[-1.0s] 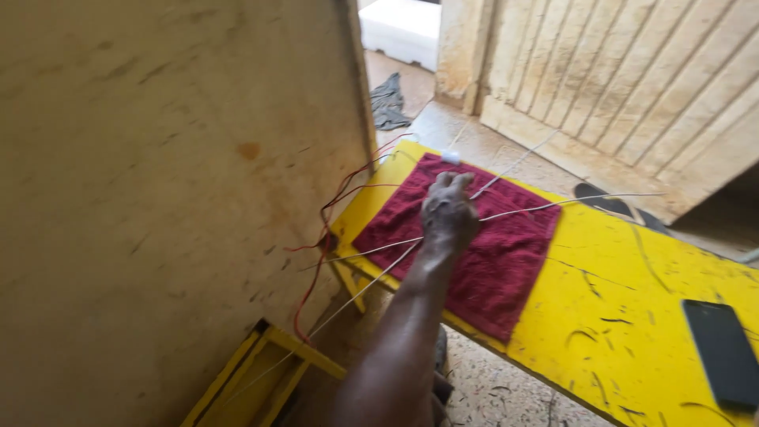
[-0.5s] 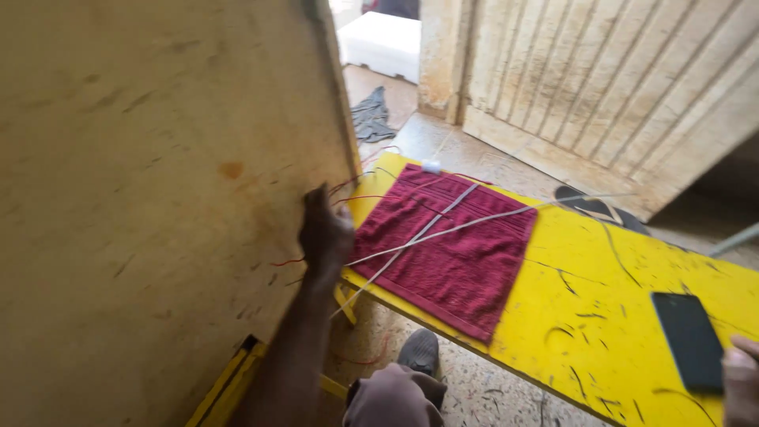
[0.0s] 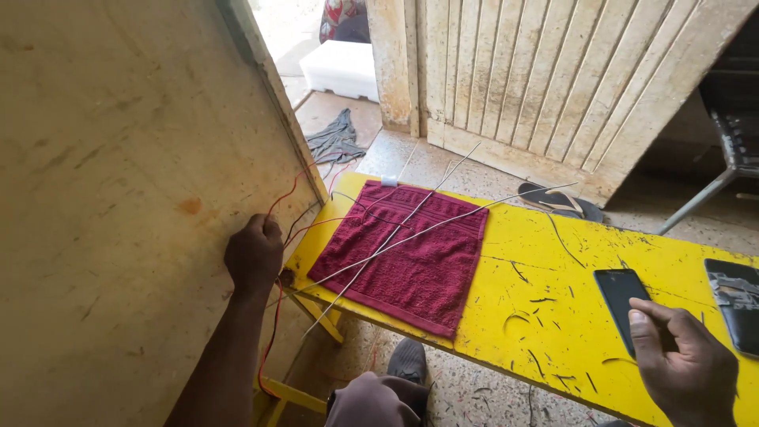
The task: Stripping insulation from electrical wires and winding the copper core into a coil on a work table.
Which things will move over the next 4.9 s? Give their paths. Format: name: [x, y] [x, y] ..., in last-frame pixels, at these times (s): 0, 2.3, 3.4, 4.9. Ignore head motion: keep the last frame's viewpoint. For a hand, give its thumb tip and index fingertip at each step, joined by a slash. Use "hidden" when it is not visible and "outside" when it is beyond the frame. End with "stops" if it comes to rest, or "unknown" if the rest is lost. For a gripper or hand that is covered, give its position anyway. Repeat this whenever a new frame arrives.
red insulated wire: [273, 237] [534, 373] [526, 269] [612, 318]
left hand: [269, 218]/[272, 224] [509, 120]/[532, 119] [519, 275]/[528, 272] [598, 321]/[564, 337]

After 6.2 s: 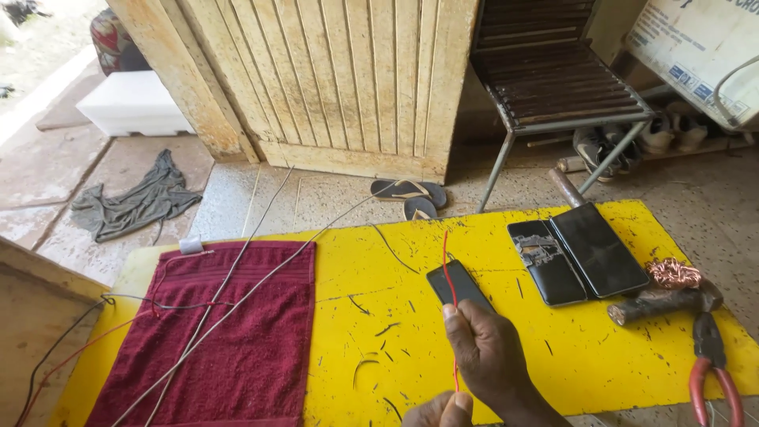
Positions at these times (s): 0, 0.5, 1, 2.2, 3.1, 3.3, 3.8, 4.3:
red insulated wire: [457, 374] [549, 294] [405, 352] [394, 393] [400, 391] [400, 370] [403, 378] [408, 397]
small metal blade: hidden hidden hidden [433, 341] [445, 327] [447, 312] [402, 324] [402, 314]
right hand: [447, 311]/[457, 341] [581, 229]/[561, 251] [397, 349]/[434, 370] [433, 322]/[426, 309] [452, 333]/[457, 338] [454, 320]/[454, 323] [404, 326]/[397, 317] [402, 317]/[396, 307]

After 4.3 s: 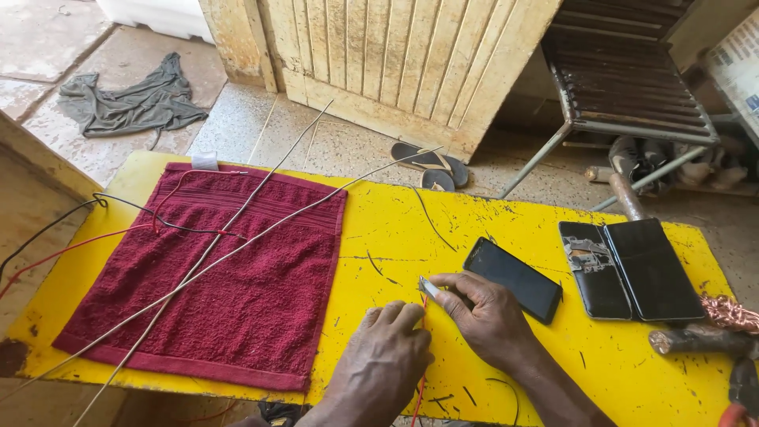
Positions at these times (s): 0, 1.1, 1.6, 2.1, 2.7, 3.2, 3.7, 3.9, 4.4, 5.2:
red insulated wire: [423, 377] [422, 299] [423, 299] [423, 302] [424, 358] [425, 357] [415, 404] [416, 404] [417, 403] [424, 363]
left hand: [429, 353]/[420, 348] [425, 358]/[429, 327] [428, 364]/[428, 337] [429, 368]/[430, 327] stops
right hand: [436, 294]/[428, 281] [454, 296]/[439, 276] [454, 298]/[446, 283] [436, 292]/[431, 270] [432, 285]/[426, 268] [432, 283]/[425, 267] [435, 284]/[426, 269] [433, 286]/[425, 271] [434, 290]/[427, 272] [433, 295]/[426, 275]

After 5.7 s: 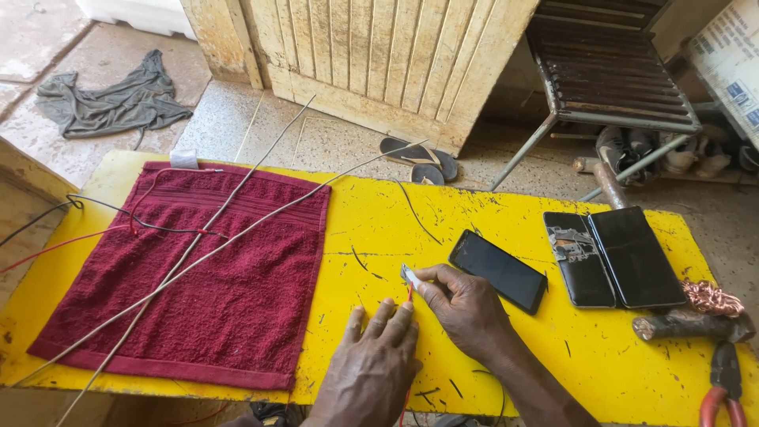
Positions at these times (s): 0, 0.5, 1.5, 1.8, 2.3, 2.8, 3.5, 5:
red insulated wire: [410, 297] [409, 296] [409, 298] [411, 298] [408, 307] [415, 285] [416, 277] [414, 287]
left hand: [418, 364]/[416, 320] [416, 363]/[414, 320] [417, 364]/[416, 318] [417, 365]/[417, 322] [420, 379]/[417, 334] [416, 356]/[421, 315] [415, 353]/[422, 315] [417, 348]/[423, 312]
right hand: [418, 287]/[413, 276] [419, 287]/[413, 275] [424, 292]/[414, 283] [424, 294]/[413, 289] [422, 294]/[416, 287] [428, 274]/[421, 267] [427, 286]/[419, 279] [426, 288]/[419, 281]

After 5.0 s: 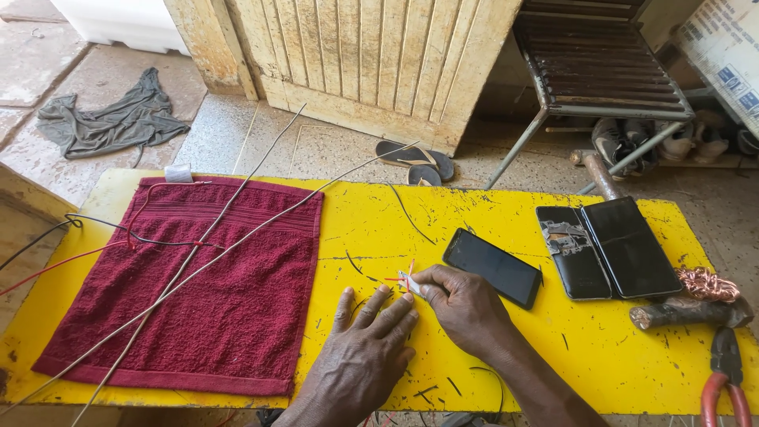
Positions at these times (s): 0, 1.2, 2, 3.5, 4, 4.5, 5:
red insulated wire: [408, 288] [398, 353] [395, 356] [390, 362] stops
small metal blade: [410, 283] [441, 297] [415, 299] [398, 289] [398, 290] [399, 297] [400, 305]
left hand: [413, 349]/[418, 312] [406, 339]/[409, 263] [408, 341]/[405, 256] stops
right hand: [420, 288]/[413, 282] [458, 295]/[446, 296] [427, 300]/[422, 299] [408, 293]/[402, 286] [408, 294]/[398, 286] [407, 300]/[398, 292] [406, 310]/[401, 310]

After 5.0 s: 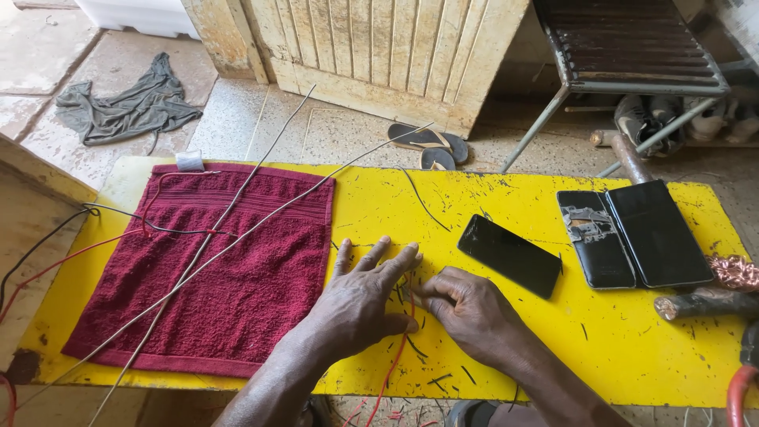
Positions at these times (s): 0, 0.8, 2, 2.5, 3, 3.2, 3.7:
red insulated wire: [400, 351] [410, 348] [417, 341] [418, 349] stops
small metal blade: [413, 293] [412, 271] [419, 272] [411, 267] [415, 276] [416, 281] [411, 284]
left hand: [415, 328]/[415, 246] [426, 314]/[404, 230] [430, 317]/[401, 229] [433, 335]/[400, 229] [434, 331]/[399, 227] [433, 331]/[399, 227] [429, 327]/[415, 242]
right hand: [419, 298]/[413, 298] [424, 275]/[414, 269] [427, 274]/[420, 266] [421, 269]/[415, 261] [423, 277]/[417, 270] [423, 282]/[418, 276] [423, 288]/[418, 283]

